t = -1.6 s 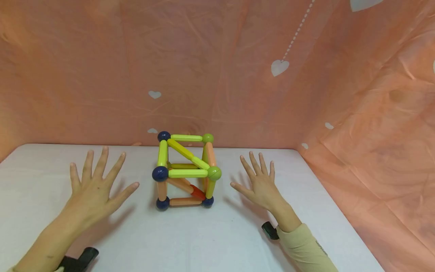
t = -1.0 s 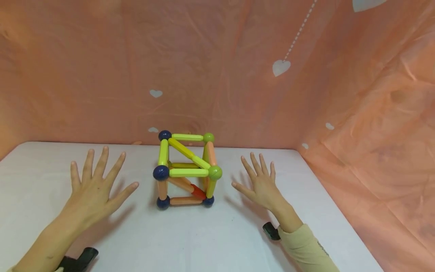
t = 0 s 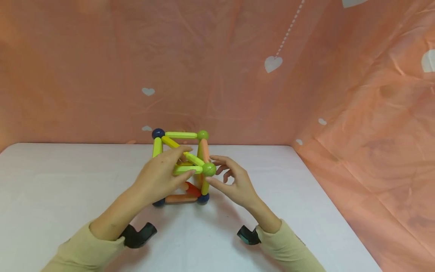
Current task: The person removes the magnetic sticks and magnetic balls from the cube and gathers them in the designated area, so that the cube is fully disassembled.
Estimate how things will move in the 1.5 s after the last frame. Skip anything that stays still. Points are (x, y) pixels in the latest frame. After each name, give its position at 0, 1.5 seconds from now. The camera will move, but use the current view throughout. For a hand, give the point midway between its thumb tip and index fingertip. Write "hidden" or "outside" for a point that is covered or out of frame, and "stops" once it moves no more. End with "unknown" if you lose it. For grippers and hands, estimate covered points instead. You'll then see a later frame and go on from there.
left hand: (190, 162) (201, 169)

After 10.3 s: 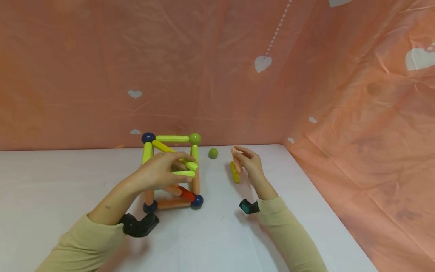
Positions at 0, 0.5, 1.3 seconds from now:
long peach magnetic stick: (237, 160) (241, 170) hidden
right hand: (231, 150) (236, 159) (218, 163)

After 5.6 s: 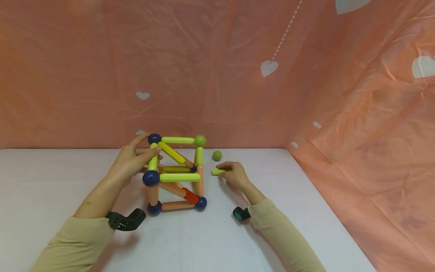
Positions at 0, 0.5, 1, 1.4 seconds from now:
right hand: (216, 170) (203, 163) (184, 177) (185, 179)

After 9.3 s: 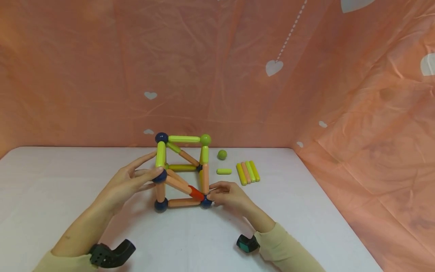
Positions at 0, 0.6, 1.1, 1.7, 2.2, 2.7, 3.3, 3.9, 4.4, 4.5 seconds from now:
magnetic stick-and-ball cube frame: (184, 171) (175, 176) (169, 177) (168, 176) (168, 178) (170, 181) stops
long lime magnetic stick: (161, 155) (152, 168) (155, 177) (156, 177) (167, 179) (172, 181) (173, 181) (175, 182) (170, 223) (170, 223)
dark blue magnetic ball: (160, 175) (162, 189) (178, 190) (180, 189) (196, 183) (202, 181) (202, 180) (204, 180) (208, 180) (208, 179)
left hand: (156, 159) (151, 171) (154, 181) (127, 160) (138, 171) (144, 181) (153, 179) (156, 182) stops
right hand: (207, 193) (203, 191) (201, 178) (201, 178) (198, 170) (202, 161) (194, 182) (191, 183) (193, 181) (195, 182)

